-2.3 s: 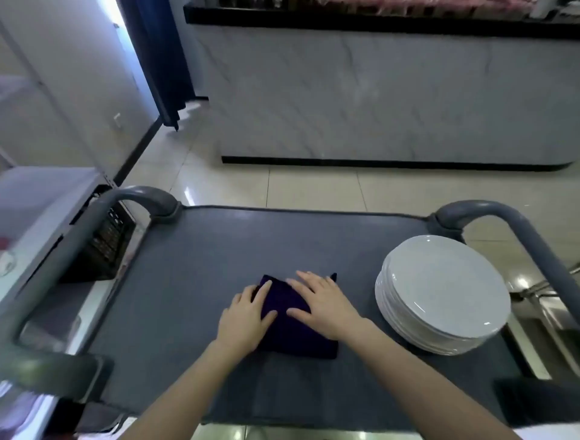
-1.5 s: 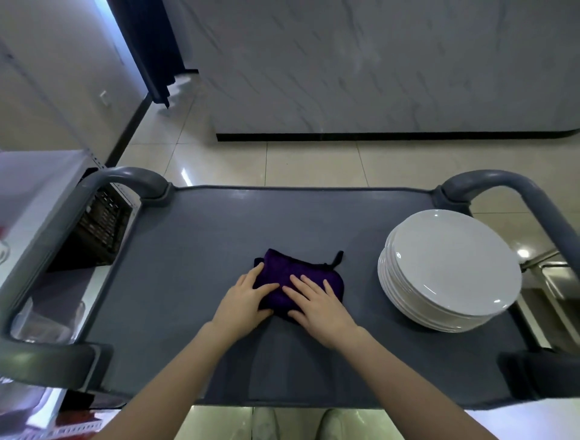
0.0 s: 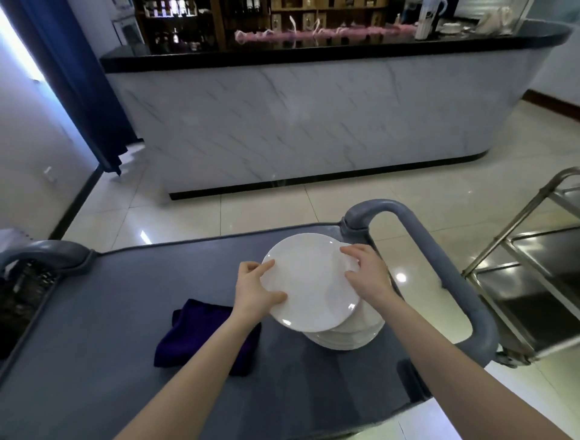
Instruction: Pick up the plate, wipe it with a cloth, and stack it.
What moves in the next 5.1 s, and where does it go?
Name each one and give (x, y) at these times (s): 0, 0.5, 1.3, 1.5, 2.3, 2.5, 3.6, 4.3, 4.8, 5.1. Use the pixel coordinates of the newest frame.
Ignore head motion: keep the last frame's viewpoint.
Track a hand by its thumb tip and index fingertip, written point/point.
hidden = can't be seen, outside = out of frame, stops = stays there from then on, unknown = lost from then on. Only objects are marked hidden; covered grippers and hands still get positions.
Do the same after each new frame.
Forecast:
purple cloth: (205, 336) (205, 336) (205, 336) (205, 328) (174, 297) (171, 308) (163, 295) (170, 299) (175, 296) (165, 276)
round white plate: (311, 282) (212, 294) (133, 316) (121, 325) (152, 300) (169, 297) (171, 301) (166, 296) (178, 294) (168, 295)
left hand: (285, 292)/(271, 260) (181, 300)/(172, 272) (100, 311)/(102, 300) (83, 320)/(86, 310) (107, 288)/(117, 279) (116, 282)/(134, 272) (140, 293)/(133, 272) (133, 291)/(127, 270) (191, 309)/(200, 281) (187, 287)/(189, 256)
right hand: (350, 272)/(342, 249) (265, 288)/(256, 260) (188, 311)/(190, 294) (177, 350)/(186, 316) (182, 325)/(161, 302) (150, 342)/(134, 316) (157, 323)/(142, 299) (220, 285)/(208, 282) (219, 287)/(215, 276) (211, 285)/(203, 270)

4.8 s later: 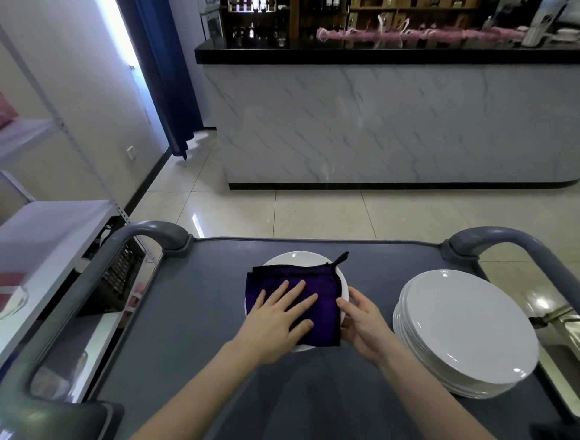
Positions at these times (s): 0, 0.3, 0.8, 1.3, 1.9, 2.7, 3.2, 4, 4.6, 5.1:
purple cloth: (295, 303) (285, 280) (287, 287) (277, 281) (286, 282) (278, 280) (301, 275) (307, 287) (282, 291) (290, 280)
round white plate: (297, 301) (293, 302) (297, 296) (280, 325) (311, 319) (317, 288) (317, 319) (325, 334) (320, 281) (315, 316)
left hand: (309, 319)/(316, 291) (303, 295)/(304, 262) (306, 318)/(319, 284) (292, 284)/(288, 247) (286, 270)/(279, 268) (277, 265)/(270, 263) (299, 263)/(294, 257) (310, 275)/(306, 268) (273, 274)/(273, 279) (287, 267)/(287, 261)
right hand: (335, 300)/(328, 287) (331, 298)/(322, 280) (336, 291)/(323, 276) (320, 302)/(307, 282) (336, 271)/(320, 260) (363, 256)/(350, 248) (334, 259)/(325, 261) (327, 263)/(322, 272) (372, 258)/(361, 256) (322, 258)/(318, 261)

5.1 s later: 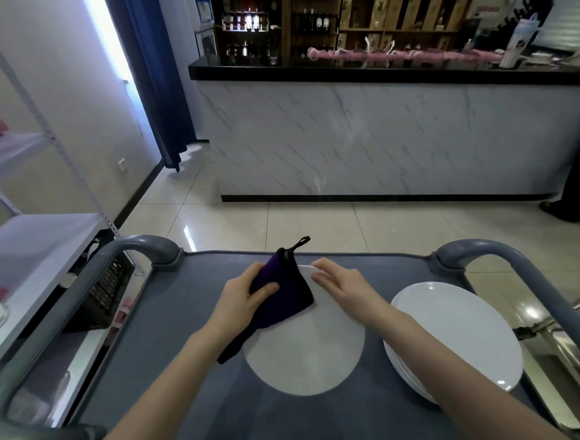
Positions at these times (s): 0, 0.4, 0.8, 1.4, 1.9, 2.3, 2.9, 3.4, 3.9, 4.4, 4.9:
purple cloth: (279, 295) (282, 285) (272, 304) (275, 289) (260, 297) (280, 291) (270, 298) (298, 297) (273, 296) (286, 284) (270, 296)
round white plate: (304, 330) (307, 324) (310, 295) (312, 322) (302, 304) (305, 328) (312, 294) (314, 352) (316, 286) (308, 326) (310, 281)
left hand: (276, 281)/(277, 275) (279, 268)/(278, 268) (262, 284)/(262, 289) (270, 273)/(268, 275) (251, 279)/(253, 282) (280, 276)/(283, 266) (257, 280)/(261, 284) (303, 282)/(303, 277) (263, 274)/(265, 280) (283, 268)/(282, 267) (256, 277)/(259, 287)
right hand: (311, 272)/(307, 275) (327, 267)/(319, 272) (356, 263)/(345, 262) (335, 266)/(325, 271) (342, 276)/(340, 276) (321, 269)/(317, 277) (364, 265)/(350, 268) (323, 276)/(320, 283) (370, 268)/(359, 267) (318, 261)/(317, 270) (367, 265)/(353, 267)

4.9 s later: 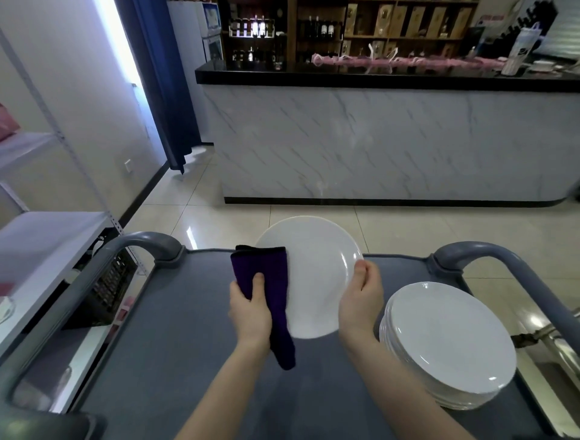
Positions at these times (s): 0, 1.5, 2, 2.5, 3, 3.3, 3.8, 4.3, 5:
purple cloth: (267, 290) (270, 277) (268, 292) (275, 278) (261, 287) (273, 283) (264, 299) (272, 287) (266, 311)
round white plate: (306, 277) (301, 310) (310, 281) (306, 316) (306, 300) (302, 319) (303, 280) (306, 325) (293, 285)
left hand: (254, 272)/(258, 282) (269, 259)/(264, 265) (257, 271)/(260, 277) (272, 259)/(270, 265) (257, 272)/(258, 275) (271, 266)/(271, 265) (253, 278)/(255, 283) (268, 272)/(269, 273) (253, 272)/(260, 289)
right hand: (362, 262)/(349, 264) (330, 254)/(336, 277) (358, 259)/(352, 275) (335, 258)/(334, 276) (332, 260)/(333, 269) (317, 263)/(320, 283) (346, 261)/(335, 267) (326, 268)/(339, 292) (319, 288)/(318, 284)

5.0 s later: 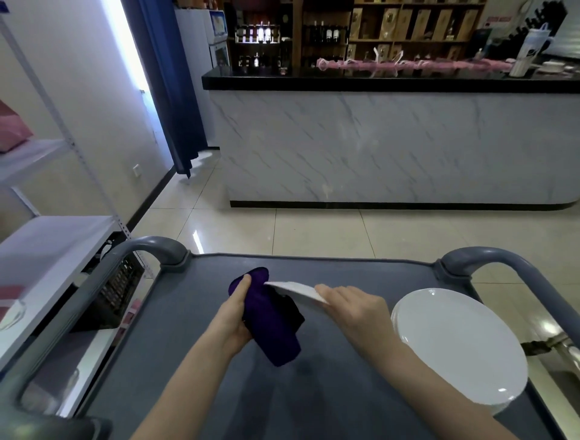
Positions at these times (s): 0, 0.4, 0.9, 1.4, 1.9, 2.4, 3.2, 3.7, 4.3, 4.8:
purple cloth: (270, 318) (270, 327) (247, 312) (229, 308) (295, 287) (298, 273) (311, 278) (280, 268) (307, 277) (309, 347)
round white plate: (297, 291) (302, 310) (298, 296) (315, 297) (311, 296) (311, 301) (302, 289) (307, 310) (314, 304) (349, 310)
left hand: (257, 278)/(264, 295) (278, 297)/(276, 306) (259, 289)/(262, 286) (219, 288)/(214, 283) (309, 304)/(309, 271) (308, 292)/(316, 263) (309, 295)/(316, 266) (274, 283)/(274, 256) (301, 295)/(302, 266) (307, 318)/(303, 308)
right hand: (323, 295)/(323, 290) (307, 315)/(306, 307) (337, 309)/(322, 290) (345, 292)/(342, 282) (326, 287)/(327, 277) (330, 290)/(329, 276) (325, 280)/(324, 265) (325, 297)/(321, 282) (333, 295)/(331, 281) (359, 308)/(353, 293)

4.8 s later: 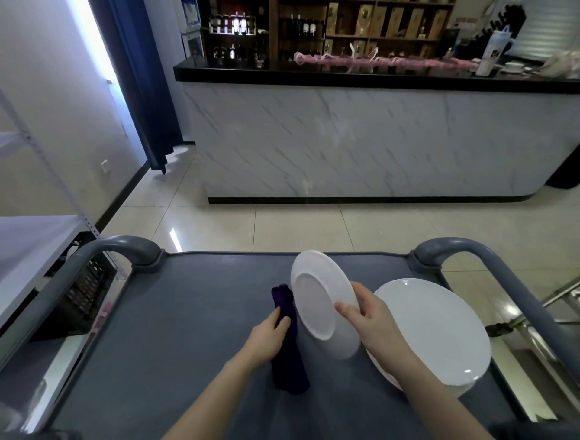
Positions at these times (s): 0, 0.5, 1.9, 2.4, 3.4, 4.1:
purple cloth: (288, 343) (302, 353) stops
round white plate: (325, 304) (268, 307) (178, 343) stops
round white plate: (431, 331) (431, 331) (431, 331) (431, 331) (419, 331) (349, 298)
left hand: (286, 314)/(281, 304) (229, 307)/(223, 293) (133, 368)/(136, 348) (302, 299)/(306, 292) (382, 330)/(379, 305) (296, 285)/(299, 276)
right hand: (336, 302)/(329, 288) (283, 349)/(261, 330) (223, 345)/(220, 325) (351, 306)/(345, 293) (471, 340)/(475, 324) (393, 300)/(393, 283)

